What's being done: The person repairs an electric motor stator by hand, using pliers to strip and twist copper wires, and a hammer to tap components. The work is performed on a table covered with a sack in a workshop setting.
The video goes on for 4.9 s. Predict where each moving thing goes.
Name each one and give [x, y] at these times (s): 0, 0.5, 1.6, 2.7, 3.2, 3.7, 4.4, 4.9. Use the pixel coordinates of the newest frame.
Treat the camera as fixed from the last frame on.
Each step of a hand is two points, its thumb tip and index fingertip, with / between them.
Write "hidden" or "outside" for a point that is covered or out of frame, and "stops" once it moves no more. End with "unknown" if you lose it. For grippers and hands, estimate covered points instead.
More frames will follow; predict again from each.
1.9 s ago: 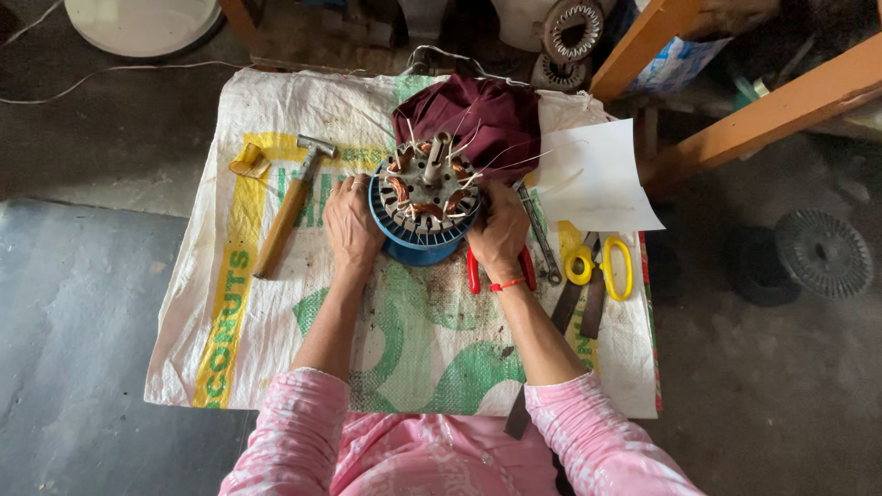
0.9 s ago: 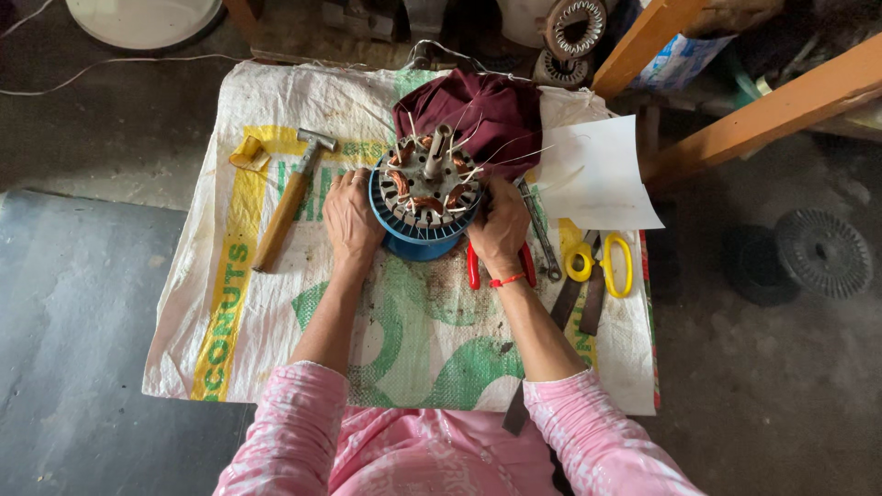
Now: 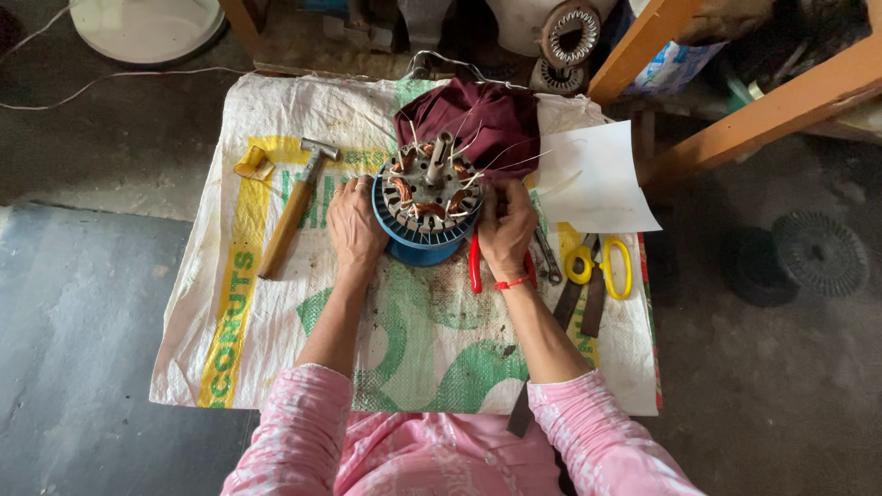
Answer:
right hand: [490, 187]/[489, 190] [437, 230]/[480, 191] [437, 235]/[458, 206] [472, 209]/[478, 209] [490, 194]/[500, 186] [482, 161]/[486, 160] [520, 212]/[524, 208] [540, 209]/[546, 203]

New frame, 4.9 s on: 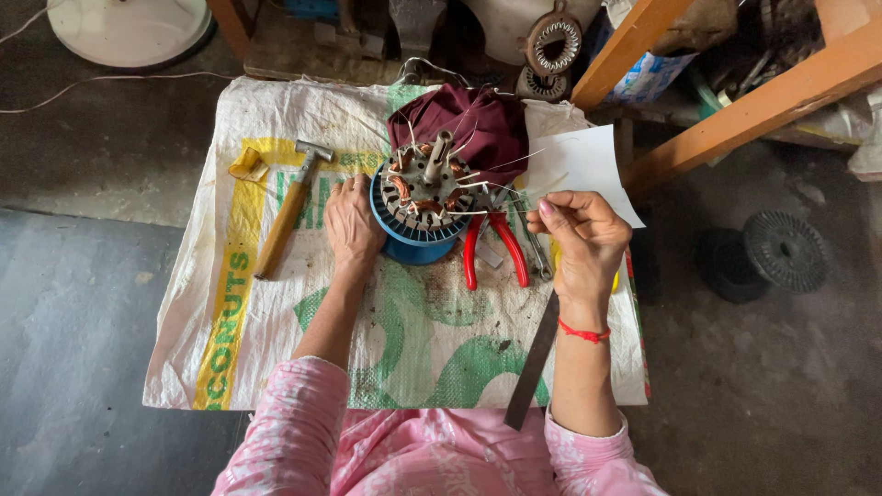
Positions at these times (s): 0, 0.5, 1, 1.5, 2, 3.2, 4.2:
right hand: [545, 204]/[551, 198] [539, 211]/[550, 195] [533, 201]/[552, 174] [540, 193]/[549, 186] [551, 198]/[545, 191] [549, 200]/[541, 195] [542, 203]/[528, 196]

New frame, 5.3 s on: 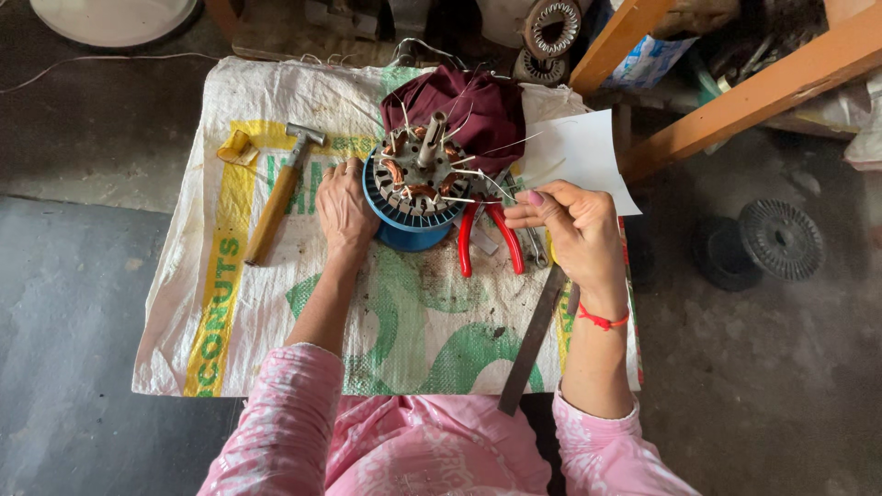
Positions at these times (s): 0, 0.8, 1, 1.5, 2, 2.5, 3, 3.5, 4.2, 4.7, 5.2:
right hand: [531, 190]/[519, 200] [537, 173]/[541, 217] [538, 175]/[537, 219] [636, 173]/[569, 182] [561, 125]/[528, 84] [496, 93]/[496, 42] [489, 95]/[492, 90] [519, 111]/[518, 107] [543, 135]/[543, 123] [490, 113]/[490, 97] [493, 98]/[493, 84]

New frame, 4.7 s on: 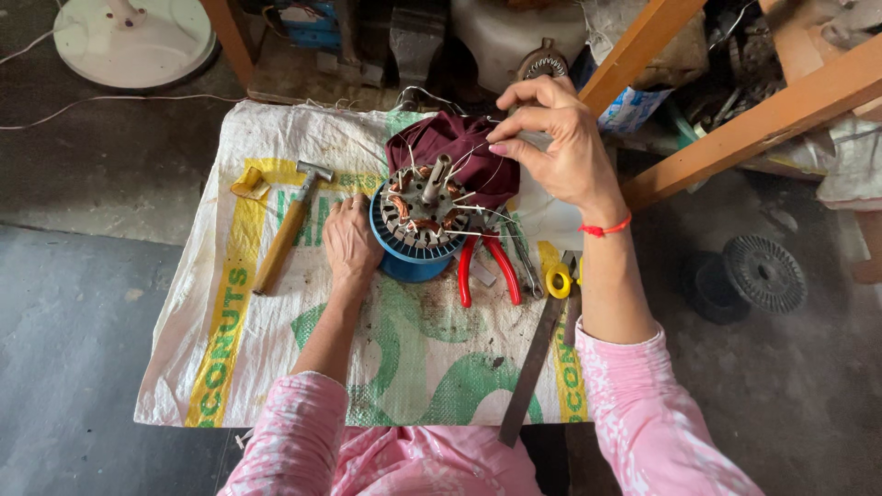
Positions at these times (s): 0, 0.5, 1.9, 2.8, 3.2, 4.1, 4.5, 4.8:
right hand: [495, 150]/[496, 136] [497, 137]/[498, 125] [501, 141]/[488, 117] [503, 141]/[510, 133] [498, 144]/[493, 119] [501, 134]/[517, 129] [503, 140]/[502, 138] [509, 148]/[504, 136]

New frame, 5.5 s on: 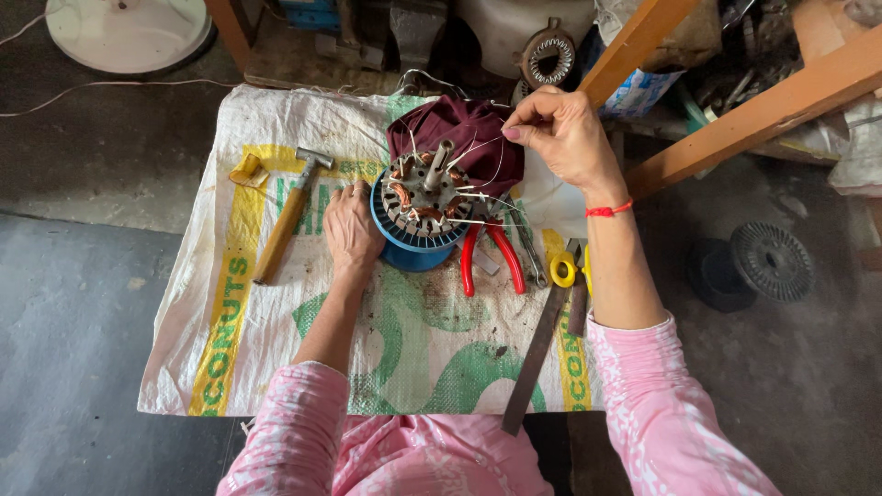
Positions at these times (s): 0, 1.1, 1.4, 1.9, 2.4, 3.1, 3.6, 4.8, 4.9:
left hand: [366, 210]/[360, 189] [360, 215]/[359, 188] [358, 217]/[358, 188] [360, 217]/[357, 186] [360, 219]/[358, 187] [360, 218]/[357, 180] [358, 218]/[358, 189] [407, 155]/[407, 144] [413, 151]/[414, 141]
right hand: [505, 135]/[506, 127] [517, 127]/[511, 122] [524, 129]/[509, 123] [527, 137]/[511, 123] [518, 122]/[514, 123] [526, 136]/[526, 130] [564, 122]/[543, 116] [513, 170]/[504, 182] [513, 170]/[504, 182]

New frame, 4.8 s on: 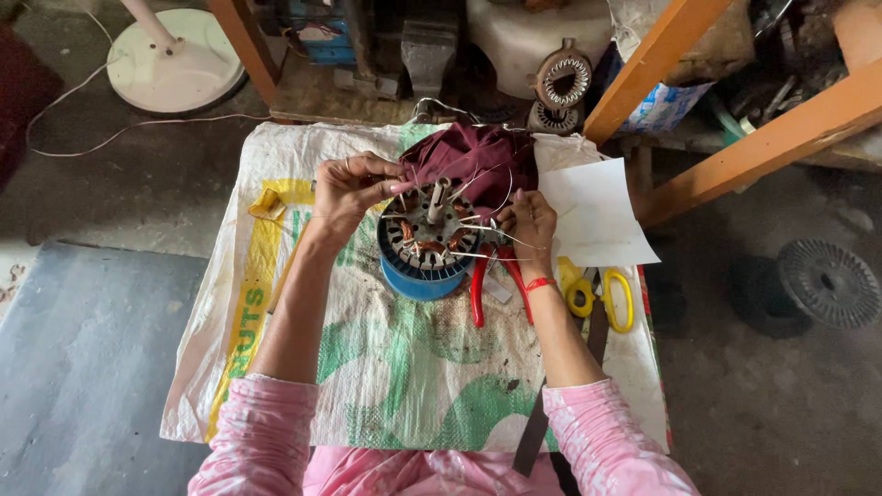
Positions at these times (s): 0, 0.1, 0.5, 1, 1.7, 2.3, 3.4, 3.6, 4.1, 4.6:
left hand: [399, 185]/[398, 174] [404, 181]/[405, 170] [422, 165]/[423, 157] [420, 160]/[426, 149] [465, 162]/[466, 140] [444, 145]/[448, 135] [416, 138]/[424, 129] [423, 134]/[425, 124] [403, 176]/[409, 167] [427, 189]/[433, 179]

